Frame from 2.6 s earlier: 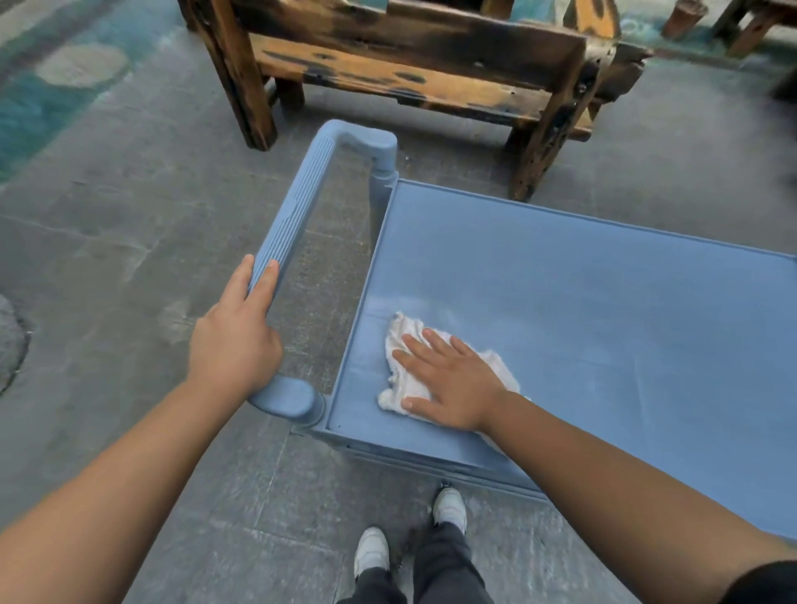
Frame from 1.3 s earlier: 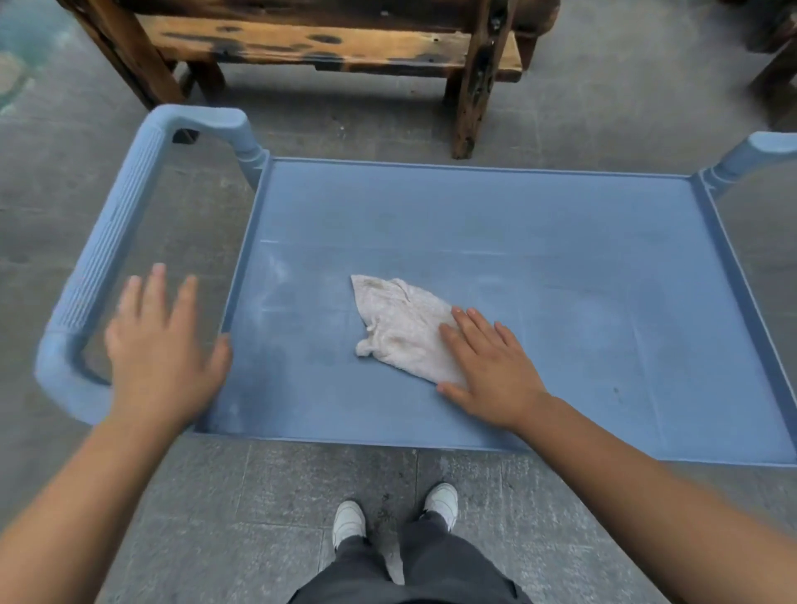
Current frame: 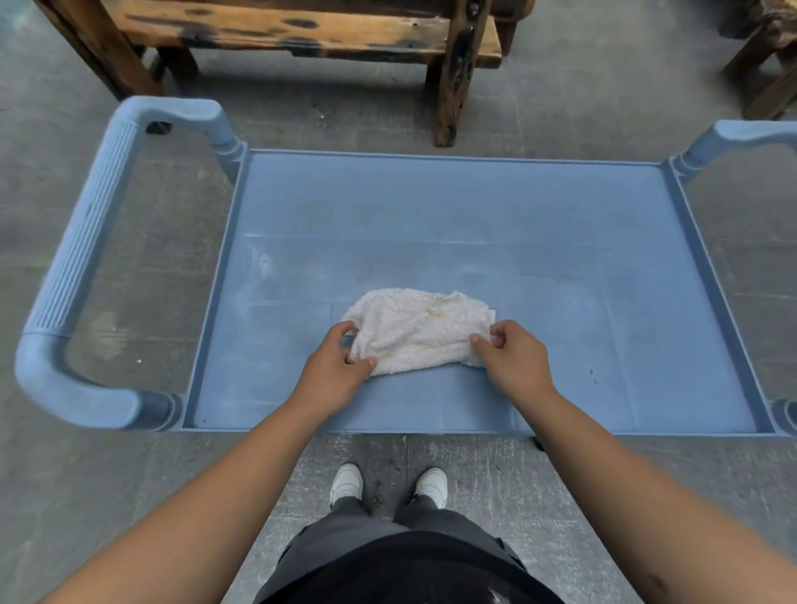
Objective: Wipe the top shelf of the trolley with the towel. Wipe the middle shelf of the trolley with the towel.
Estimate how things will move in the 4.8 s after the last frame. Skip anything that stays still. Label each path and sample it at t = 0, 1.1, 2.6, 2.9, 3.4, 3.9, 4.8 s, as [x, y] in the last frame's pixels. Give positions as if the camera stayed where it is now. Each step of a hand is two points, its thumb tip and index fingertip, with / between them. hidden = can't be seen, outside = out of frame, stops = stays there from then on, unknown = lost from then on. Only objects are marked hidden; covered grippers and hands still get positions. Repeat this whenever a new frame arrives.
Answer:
white towel: [417, 330] [428, 346] [435, 414] [464, 492] [484, 532] [420, 437] [345, 403]
left hand: [374, 359]/[359, 325] [404, 368]/[395, 309] [373, 399]/[386, 379] [398, 473]/[405, 452] [431, 521]/[436, 503] [384, 428]/[384, 418] [309, 387]/[303, 378]
right hand: [476, 335]/[487, 334] [454, 372]/[462, 309] [499, 416]/[507, 386] [534, 496]/[534, 452] [536, 527]/[535, 496] [454, 435]/[457, 415] [372, 406]/[378, 398]

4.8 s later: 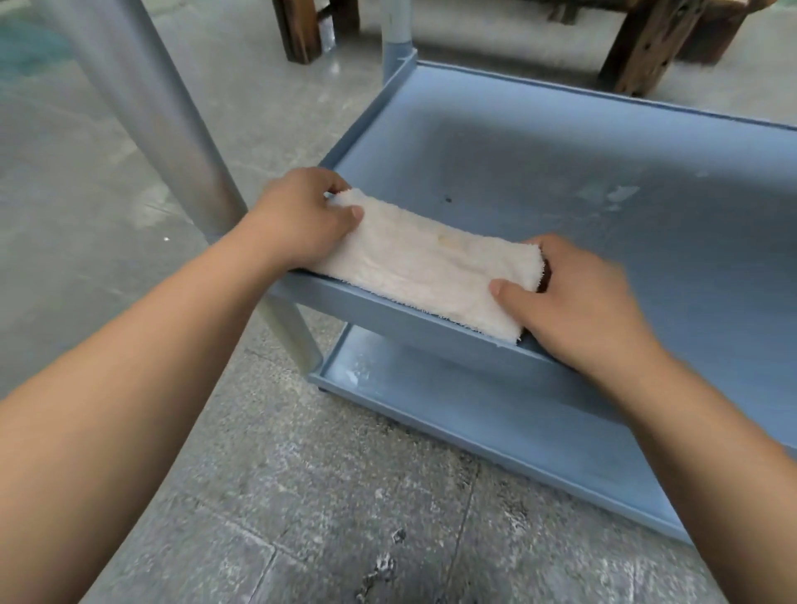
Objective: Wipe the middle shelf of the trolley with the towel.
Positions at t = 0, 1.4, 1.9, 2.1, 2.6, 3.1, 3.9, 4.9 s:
white towel: [423, 265] [396, 257] [428, 157] [435, 140] [445, 120] [448, 117] [449, 99] [453, 218]
left hand: [359, 202]/[355, 191] [365, 301]/[361, 286] [357, 293]/[364, 298] [353, 290]/[366, 295] [373, 276]/[355, 302] [398, 261]/[395, 191] stops
right hand: [492, 279]/[513, 264] [375, 267]/[341, 233] [410, 154]/[392, 132] [417, 134]/[401, 114] [426, 115]/[418, 95] [426, 109]/[419, 92] [415, 105]/[423, 80] [423, 229]/[399, 192]

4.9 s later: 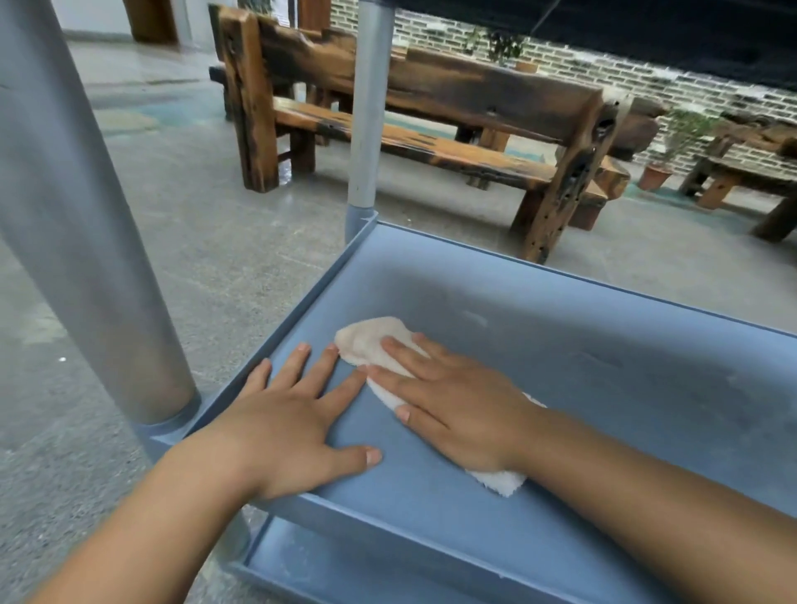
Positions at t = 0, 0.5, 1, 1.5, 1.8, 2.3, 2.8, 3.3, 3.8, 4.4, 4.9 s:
white towel: [430, 392] [410, 269] [413, 253] [397, 308] [389, 351] [371, 352] [368, 438] [363, 435] [382, 381] [448, 322] [467, 285]
left hand: [377, 452]/[372, 362] [393, 450]/[387, 357] [383, 447]/[377, 349] [375, 453]/[369, 364] [370, 430]/[370, 359] [335, 437]/[283, 349] [343, 455]/[274, 343] [344, 465]/[274, 336] [343, 465]/[284, 337] [455, 391]/[440, 327] [458, 404]/[437, 335]
right hand: [399, 404]/[372, 360] [396, 264]/[392, 243] [389, 256]/[393, 236] [367, 314]/[354, 281] [358, 352]/[335, 325] [339, 344]/[315, 305] [308, 425]/[278, 388] [328, 481]/[289, 414] [373, 379]/[332, 353] [433, 317]/[416, 286] [458, 278]/[447, 252]

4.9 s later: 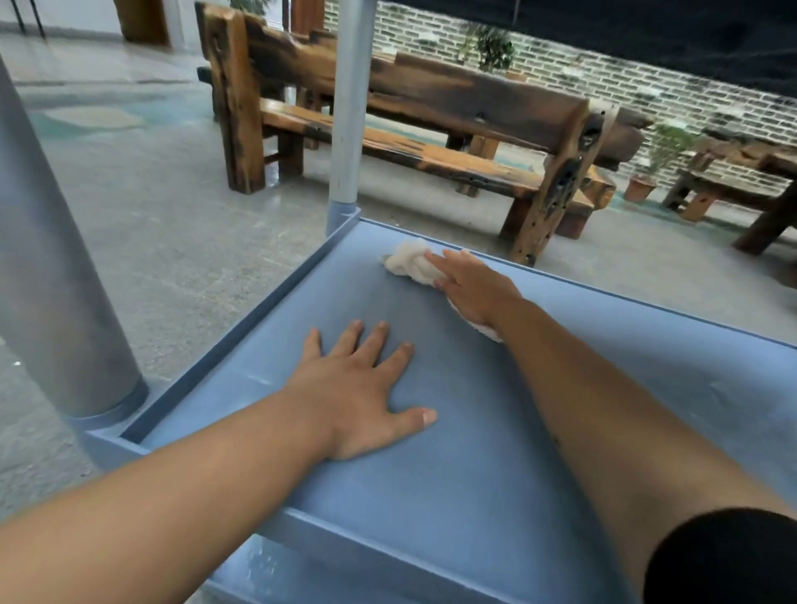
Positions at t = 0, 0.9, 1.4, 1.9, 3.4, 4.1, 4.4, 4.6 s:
white towel: [448, 286] [470, 295] [507, 460] [500, 522] [534, 297] [549, 372] [582, 518] [609, 573]
left hand: [431, 411]/[412, 337] [432, 406]/[414, 336] [392, 367]/[393, 327] [395, 373]/[394, 329] [431, 392]/[406, 325] [432, 395]/[404, 329] stops
right hand: [438, 278]/[428, 252] [436, 297]/[442, 267] [489, 472]/[452, 430] [477, 528]/[442, 488] [510, 300]/[503, 272] [528, 378]/[500, 344] [570, 538]/[519, 486] outside/[558, 568]

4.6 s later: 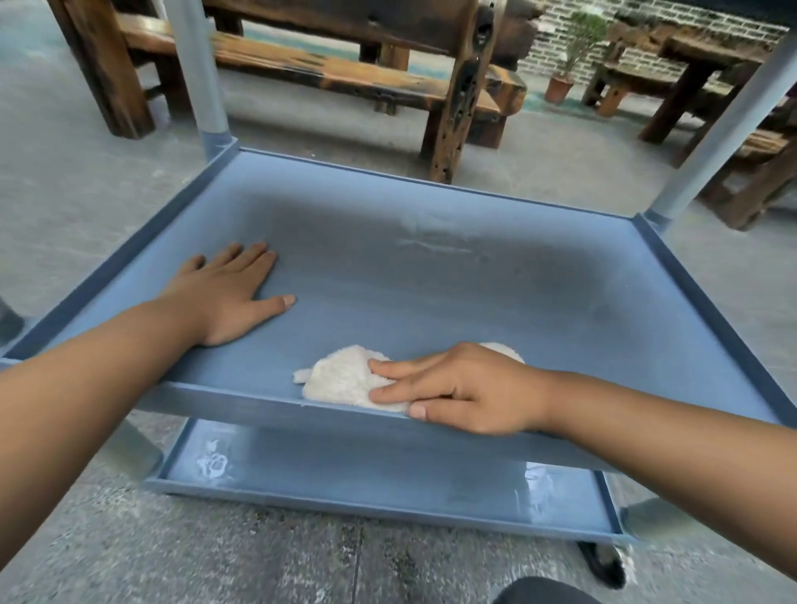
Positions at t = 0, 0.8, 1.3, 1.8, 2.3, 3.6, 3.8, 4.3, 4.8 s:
white towel: [408, 380] [476, 350] [469, 243] [462, 210] [468, 221] [534, 242] [543, 227] [481, 218] [589, 244]
left hand: [290, 294]/[273, 246] [399, 294]/[395, 263] [402, 294]/[397, 258] [401, 294]/[396, 257] [403, 295]/[397, 258] [402, 301]/[398, 261] [405, 302]/[401, 260] [405, 301]/[401, 259] [404, 304]/[408, 265]
right hand: [411, 403]/[374, 384] [472, 351]/[450, 334] [469, 232]/[444, 225] [446, 202]/[443, 200] [434, 232]/[437, 198] [519, 238]/[515, 207] [526, 218]/[524, 202] [463, 216]/[463, 201] [570, 240]/[563, 203]

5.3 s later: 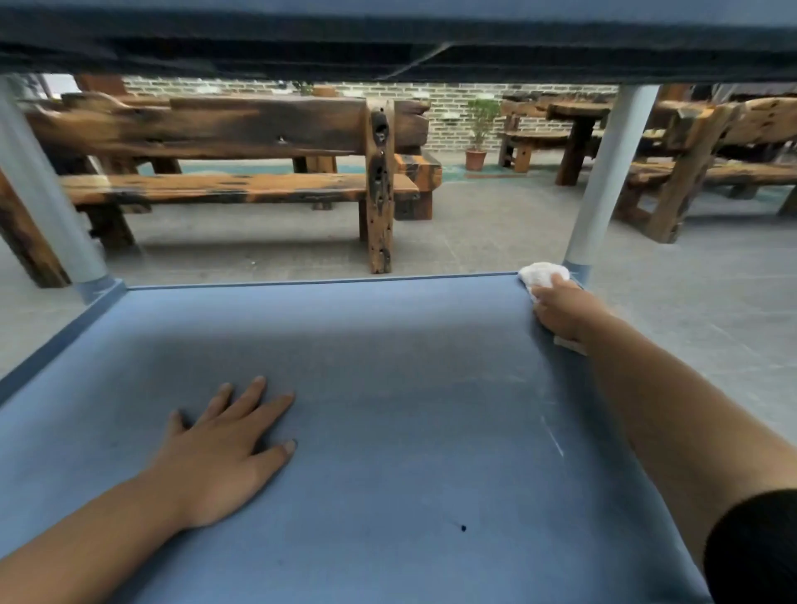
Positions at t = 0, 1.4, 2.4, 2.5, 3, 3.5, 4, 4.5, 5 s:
white towel: [560, 305] [534, 307] [484, 343] [446, 354] [404, 367] [628, 369] [620, 370] [397, 448] [485, 443]
left hand: [294, 439]/[293, 386] [452, 440]/[427, 374] [454, 445]/[403, 364] [450, 442]/[382, 352] [357, 456]/[323, 379] stops
right hand: [538, 299]/[523, 276] [520, 305]/[499, 277] [465, 344]/[463, 326] [421, 354]/[425, 331] [382, 374]/[368, 345] [614, 376]/[584, 347] [606, 373]/[587, 354] [361, 454]/[356, 421] [472, 456]/[442, 411]

